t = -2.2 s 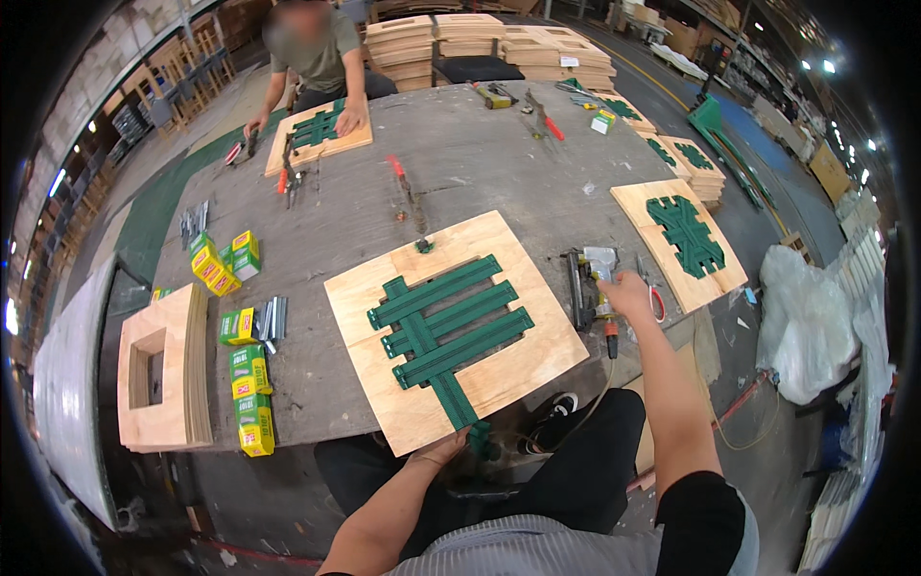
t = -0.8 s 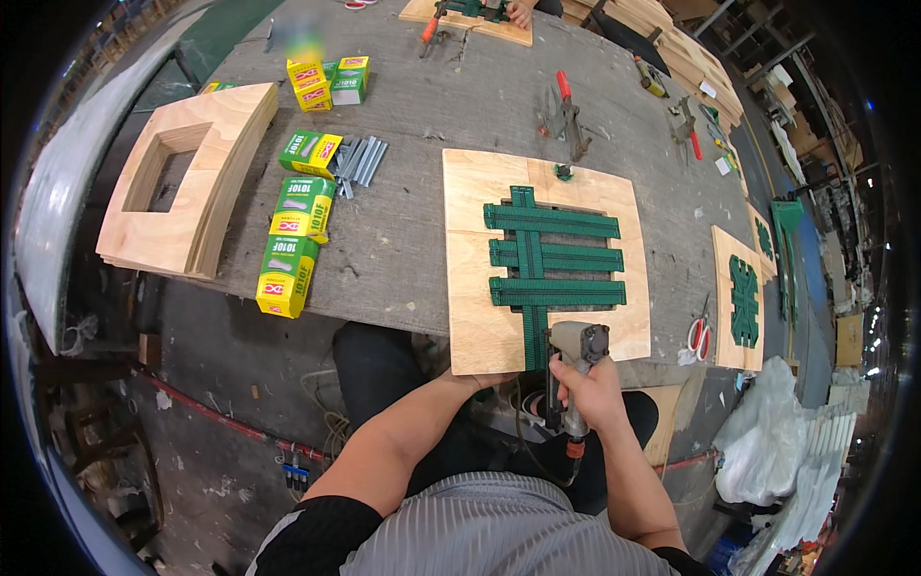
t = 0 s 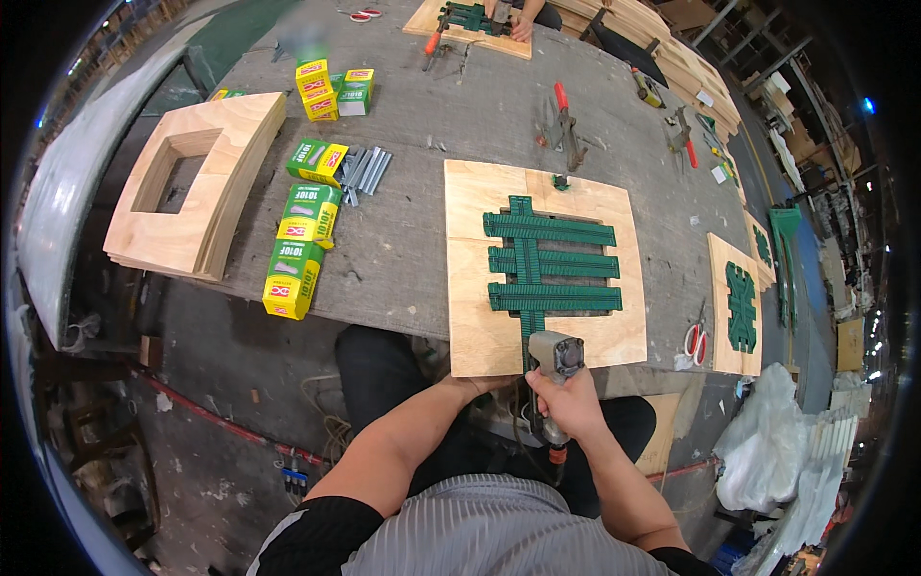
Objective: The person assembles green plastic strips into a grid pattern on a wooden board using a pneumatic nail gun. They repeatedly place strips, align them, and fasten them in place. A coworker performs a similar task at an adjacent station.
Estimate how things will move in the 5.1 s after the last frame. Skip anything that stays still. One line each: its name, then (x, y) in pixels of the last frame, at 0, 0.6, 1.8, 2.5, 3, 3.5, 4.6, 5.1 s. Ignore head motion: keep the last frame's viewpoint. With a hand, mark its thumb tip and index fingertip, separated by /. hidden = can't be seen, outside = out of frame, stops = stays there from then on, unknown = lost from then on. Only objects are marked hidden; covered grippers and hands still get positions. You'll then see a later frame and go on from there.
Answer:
pneumatic nail gun: (553, 374) (639, 414) (577, 378) (607, 379) (677, 327) stops
red-handled scissors: (696, 336) (696, 336) (696, 336) (696, 336) (696, 336) (701, 326) (564, 326) (553, 325)
long green webbing strip: (530, 360) (527, 380) (501, 328) (500, 331) (524, 326) (526, 334) (502, 346) (502, 346)
left hand: (522, 368)/(520, 349) (537, 386)/(540, 388) (528, 272)/(533, 286) (525, 275)/(527, 291) (526, 347)/(514, 347) (531, 348)/(514, 349) (530, 287)/(528, 301) (532, 292)/(529, 304)
right hand: (532, 373)/(536, 373) (592, 377)/(591, 374) (538, 358)/(542, 351) (572, 342)/(572, 340) (646, 289)/(639, 307) (696, 329)/(708, 330) (578, 346)/(575, 319) (565, 340)/(560, 317)

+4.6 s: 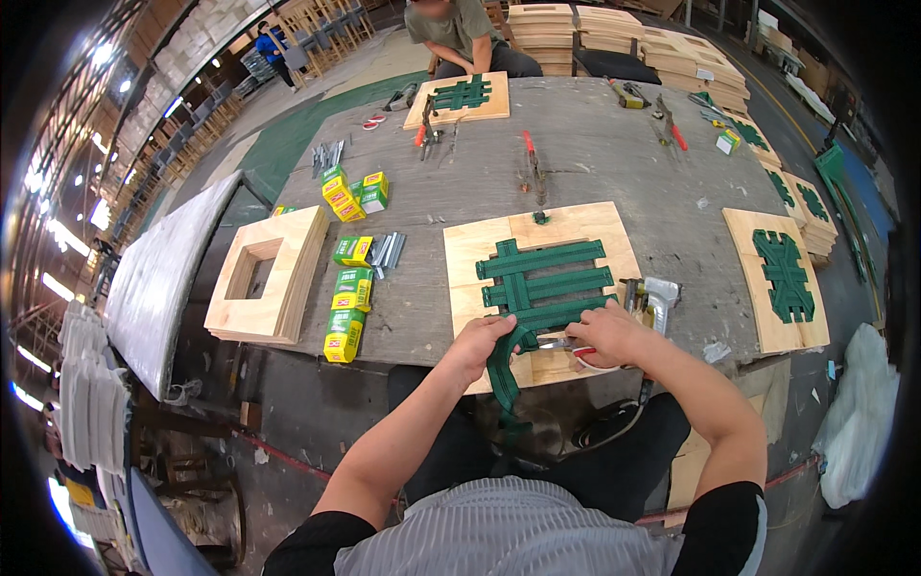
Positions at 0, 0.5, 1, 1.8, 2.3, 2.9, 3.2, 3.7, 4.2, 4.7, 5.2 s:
pneumatic nail gun: (652, 305) (652, 305) (652, 305) (651, 313) (693, 301) stops
red-handled scissors: (576, 347) (566, 348) (678, 292) (710, 324) stops
long green webbing strip: (501, 367) (499, 367) (506, 418) (510, 416) (491, 412) (485, 418) (496, 380) (469, 356) (484, 392) (534, 409) (566, 393)
left hand: (514, 314)/(520, 327) (515, 317)/(520, 329) (494, 391)/(503, 398) (484, 377)/(504, 394) (468, 371)/(487, 385) (476, 380)/(483, 367) (487, 380)/(504, 342) (452, 374)/(473, 355) (482, 373)/(469, 385) (526, 411)/(540, 370) (563, 369)/(562, 366)
right hand: (582, 361)/(577, 337) (568, 358)/(560, 338) (661, 296)/(675, 280) (647, 318)/(666, 316) (691, 308)/(708, 297) (572, 422)/(577, 396) (496, 423)/(493, 402) (463, 410)/(477, 370) (518, 407)/(533, 357) (527, 412)/(524, 425) (565, 382)/(558, 391)

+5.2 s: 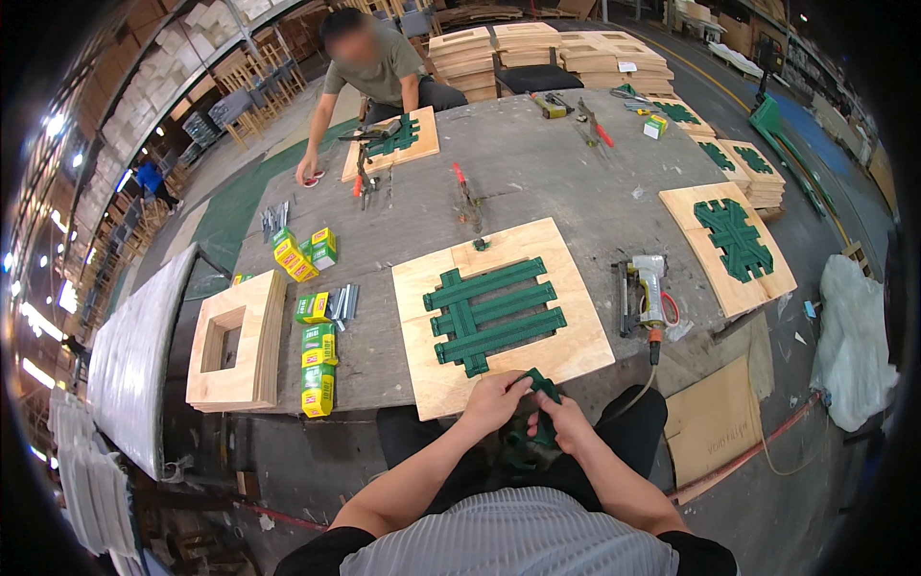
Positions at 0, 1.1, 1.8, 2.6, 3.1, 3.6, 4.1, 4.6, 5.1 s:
long green webbing strip: (538, 403) (535, 377) (523, 344) (520, 307) (520, 305) (509, 318) (510, 304) (524, 313) (528, 313)
left hand: (529, 382)/(529, 379) (521, 330)/(515, 327) (530, 335)/(522, 329) (508, 282)/(505, 284) (512, 279)/(504, 272) (496, 267)/(491, 266) (486, 246)/(488, 253) (503, 255)/(496, 256) (511, 259)/(506, 263)
right hand: (536, 394)/(531, 403) (533, 423)/(537, 419) (525, 347)/(520, 340) (527, 355)/(522, 346) (527, 355)/(530, 343) (504, 278)/(505, 280) (509, 310)/(505, 304) (515, 375)/(513, 363) (516, 357)/(513, 350)

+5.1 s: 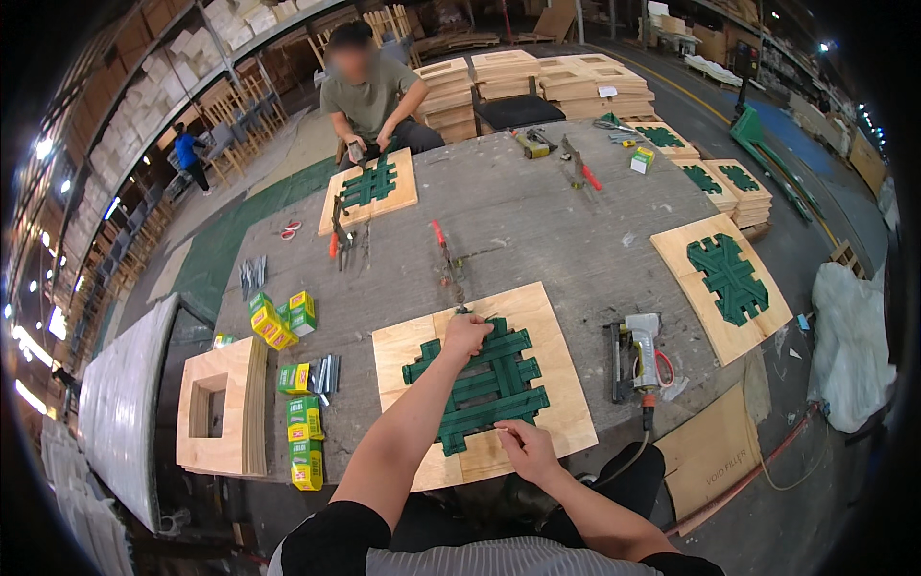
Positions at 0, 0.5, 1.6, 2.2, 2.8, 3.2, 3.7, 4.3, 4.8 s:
pneumatic nail gun: (639, 354) (639, 354) (639, 354) (639, 354) (639, 354) (639, 354) (634, 349) (535, 343) (514, 339)
left hand: (492, 323)/(487, 327) (489, 322)/(489, 330) (489, 326)/(487, 326) (497, 350)/(494, 331) stops
right hand: (501, 433)/(498, 424) (506, 327)/(506, 317) (497, 323)/(498, 319) (496, 322)/(500, 318) (495, 323)/(497, 318) (611, 296)/(615, 297) (635, 343)/(654, 341) (525, 316)/(534, 314) (498, 323)/(507, 318)

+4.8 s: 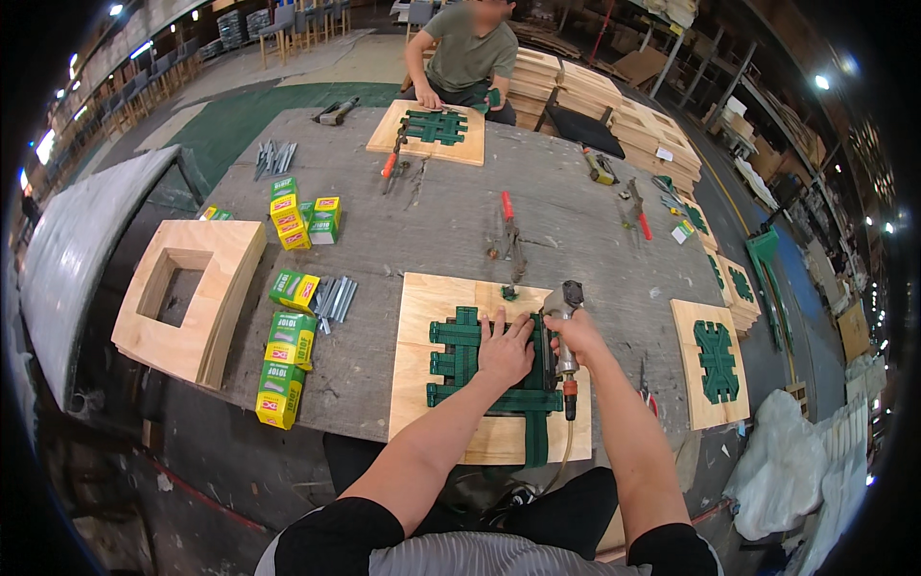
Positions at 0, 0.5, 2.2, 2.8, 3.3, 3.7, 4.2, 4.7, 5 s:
pneumatic nail gun: (564, 340) (555, 342) (547, 345) (561, 344) (626, 386) (620, 393) stops
long green webbing strip: (535, 392) (535, 394) (534, 406) (534, 396) (534, 408) (534, 408) (523, 428) (519, 450) (533, 430)
left hand: (533, 344)/(532, 317) (530, 342)/(529, 317) (528, 345)/(527, 325) (526, 340)/(527, 321) (524, 342)/(529, 324) (510, 418)/(513, 411) (531, 461)/(532, 461) (532, 504)/(533, 515) (512, 490)/(507, 475)
right hand: (544, 319)/(550, 317) (539, 320)/(546, 316) (536, 329)/(540, 325) (544, 328)/(549, 323) (620, 356)/(619, 358) (620, 392)/(631, 399) (591, 443)/(590, 439) (532, 419)/(508, 430) (527, 419)/(517, 431)

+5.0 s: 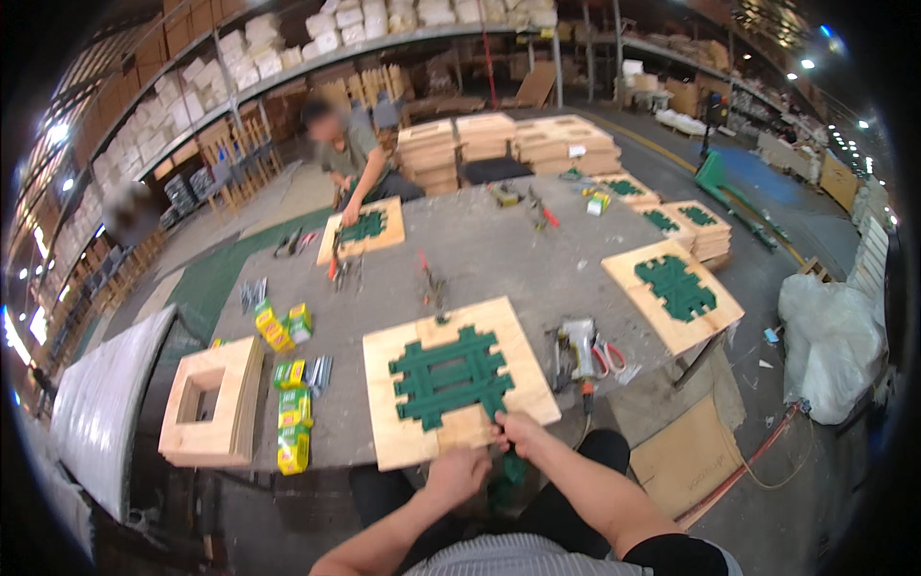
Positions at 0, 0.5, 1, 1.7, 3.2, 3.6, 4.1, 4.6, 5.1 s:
pneumatic nail gun: (577, 353) (577, 353) (577, 353) (577, 353) (577, 353) (577, 353) (576, 350) (539, 409) (517, 422)
long green webbing strip: (498, 418) (495, 426) (492, 433) (498, 442) (503, 436) (496, 431) (509, 427) (517, 427) (521, 427)
left hand: (491, 470)/(483, 460) (490, 449)/(495, 413) (481, 444)/(500, 412) (482, 449)/(505, 421) (507, 452)/(509, 454) (508, 452)/(507, 446) (518, 450)/(515, 441) (519, 445)/(517, 433) (520, 446)/(519, 433)
right hand: (490, 411)/(484, 424) (502, 441)/(496, 455) (496, 447)/(491, 462) (503, 458)/(497, 473) (506, 459)/(507, 467) (525, 447)/(529, 451) (573, 349)/(589, 347) (534, 401)/(541, 398) (508, 425)/(512, 426)

